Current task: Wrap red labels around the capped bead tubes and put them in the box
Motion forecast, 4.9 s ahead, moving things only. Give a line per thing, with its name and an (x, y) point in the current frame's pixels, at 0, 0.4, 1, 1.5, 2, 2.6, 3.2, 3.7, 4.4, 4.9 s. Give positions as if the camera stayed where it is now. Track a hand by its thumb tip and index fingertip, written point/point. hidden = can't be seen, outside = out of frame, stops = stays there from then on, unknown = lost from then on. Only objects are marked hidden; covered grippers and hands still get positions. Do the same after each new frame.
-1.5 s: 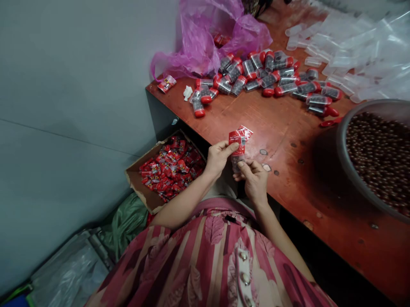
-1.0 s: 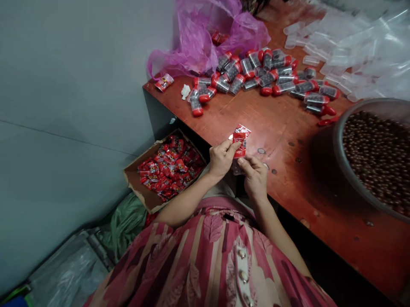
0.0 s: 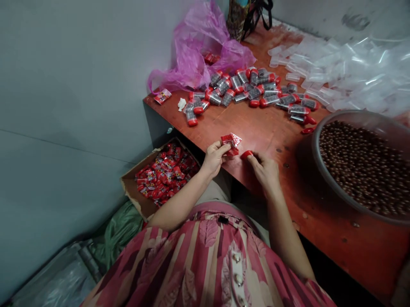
red-capped bead tube: (243, 164) (252, 164) (252, 164) (253, 160) (240, 168) (242, 165) (244, 164) (245, 160) (217, 153) hidden
red printed label sleeve: (229, 143) (240, 157) (237, 152) (229, 156) (228, 148) (236, 151) (238, 149) (241, 149) (216, 150) hidden
left hand: (233, 144)/(232, 144) (245, 156)/(241, 160) (225, 151)/(228, 151) (231, 152)/(227, 157) (227, 142)/(226, 149) (234, 145)/(233, 152) (240, 149)/(238, 152) (247, 158)/(245, 161) (220, 159)/(221, 160) (232, 148)/(233, 138)

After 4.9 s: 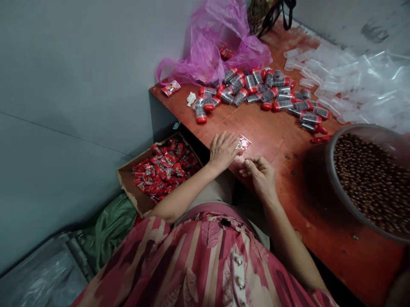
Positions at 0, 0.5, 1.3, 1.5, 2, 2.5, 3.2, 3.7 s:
red-capped bead tube: (201, 113) (201, 113) (203, 111) (233, 108) (234, 157) (245, 159) (238, 153) (234, 154)
red printed label sleeve: hidden (246, 143) (190, 144) (193, 143) (214, 145) (238, 144) (232, 138) (232, 149)
left hand: (242, 151)/(244, 140) (244, 150)/(247, 142) (190, 139)/(190, 146) (192, 136)/(194, 141) (212, 138)/(214, 141) (240, 148)/(237, 149) (239, 145)/(238, 147) (237, 159)/(236, 162)
right hand: (246, 161)/(247, 162) (250, 142)/(255, 135) (205, 112)/(197, 110) (230, 110)/(229, 106) (241, 154)/(240, 153) (252, 160)/(250, 156) (245, 161)/(246, 155) (238, 163)/(243, 160)

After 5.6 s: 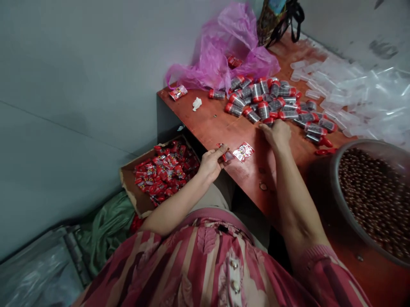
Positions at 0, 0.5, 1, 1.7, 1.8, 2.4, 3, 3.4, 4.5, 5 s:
red-capped bead tube: (268, 124) (259, 143) (250, 165) (248, 162) (248, 161) hidden hidden hidden hidden hidden
red printed label sleeve: (225, 154) (236, 150) (247, 152) (247, 153) (247, 155) hidden hidden hidden hidden hidden
red-capped bead tube: (251, 115) (251, 115) (251, 115) (251, 115) (251, 115) (251, 115) (251, 115) (251, 115) (243, 164) (248, 166)
red printed label sleeve: hidden hidden hidden hidden hidden hidden (253, 155) (235, 156) (239, 149) (248, 150)
left hand: (228, 144)/(226, 150) (236, 145)/(234, 149) (253, 158)/(250, 160) (253, 162)/(251, 164) (252, 166)/(250, 167) (245, 160)/(245, 149) (249, 158)/(250, 149) (236, 155)/(232, 160) (241, 146)/(237, 150) (252, 159)/(252, 164)

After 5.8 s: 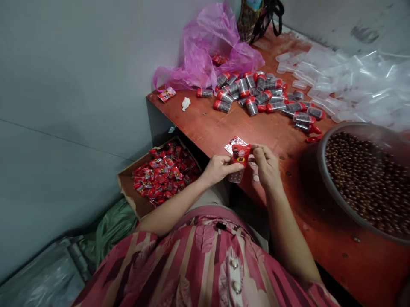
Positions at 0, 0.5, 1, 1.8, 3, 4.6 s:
red-capped bead tube: (237, 169) (234, 170) (237, 160) (238, 159) hidden hidden
red printed label sleeve: (240, 154) (240, 158) (235, 139) (236, 145) hidden hidden
red-capped bead tube: (251, 106) (251, 106) (251, 106) (251, 106) (251, 106) (242, 126)
left hand: (244, 165)/(236, 171) (241, 168)/(229, 174) (235, 147)/(238, 154) (245, 156)/(244, 162) (225, 163)/(224, 151) (206, 131)/(208, 137)
right hand: (252, 149)/(246, 150) (243, 147)/(246, 142) (239, 169)/(241, 164) (241, 170)/(242, 168) (245, 158)/(247, 158) (242, 128)/(240, 133)

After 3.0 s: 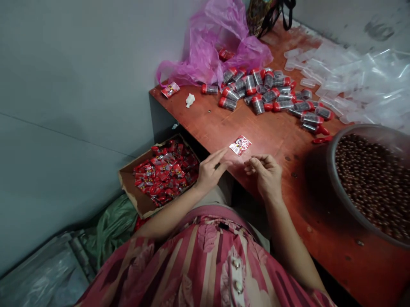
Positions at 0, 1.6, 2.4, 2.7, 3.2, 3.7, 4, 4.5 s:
red-capped bead tube: (258, 105) (246, 123) (246, 156) (247, 158) (243, 164) (239, 170) (235, 166) (242, 163)
red printed label sleeve: hidden (214, 137) (239, 139) (242, 138) (236, 143) (246, 155) (241, 146) (234, 141)
left hand: (232, 163)/(230, 151) (213, 130)/(213, 136) (244, 142)/(243, 147) (247, 147)/(246, 153) (246, 151)/(242, 155) (249, 168)/(240, 172) (243, 156)/(242, 159) (244, 147)/(244, 152)
right hand: (252, 159)/(253, 159) (249, 127)/(247, 132) (244, 163)/(243, 160) (247, 161)/(243, 164) (243, 164)/(240, 165) (254, 142)/(258, 142) (266, 143)/(262, 140) (240, 171)/(243, 169)

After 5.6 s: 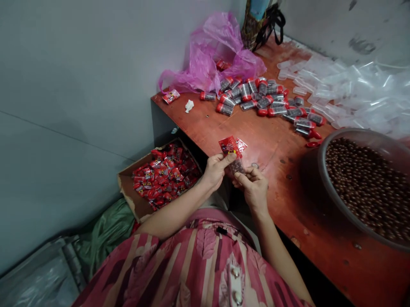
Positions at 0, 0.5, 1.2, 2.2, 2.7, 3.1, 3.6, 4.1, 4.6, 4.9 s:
red-capped bead tube: (225, 109) (225, 109) (225, 109) (225, 109) (225, 109) (225, 107) (220, 151) (235, 156) (237, 156) (230, 155)
red printed label sleeve: hidden hidden hidden (237, 147) (227, 148) (203, 141) (207, 138) (228, 139) (233, 142) (226, 142)
left hand: (235, 154)/(233, 162) (237, 156)/(238, 160) (235, 166)/(237, 172) (234, 147)/(237, 144) (228, 149)/(227, 156) (206, 138)/(206, 144) (205, 132)/(207, 137) (232, 144)/(232, 146) (236, 151)/(236, 157) (232, 153)/(233, 158)
right hand: (236, 173)/(240, 172) (235, 174)/(239, 175) (232, 173)/(235, 174) (248, 153)/(250, 153) (232, 140)/(233, 136) (223, 111)/(225, 110) (219, 160)/(220, 158) (232, 163)/(232, 163) (235, 162)/(235, 163) (236, 164)/(237, 161)

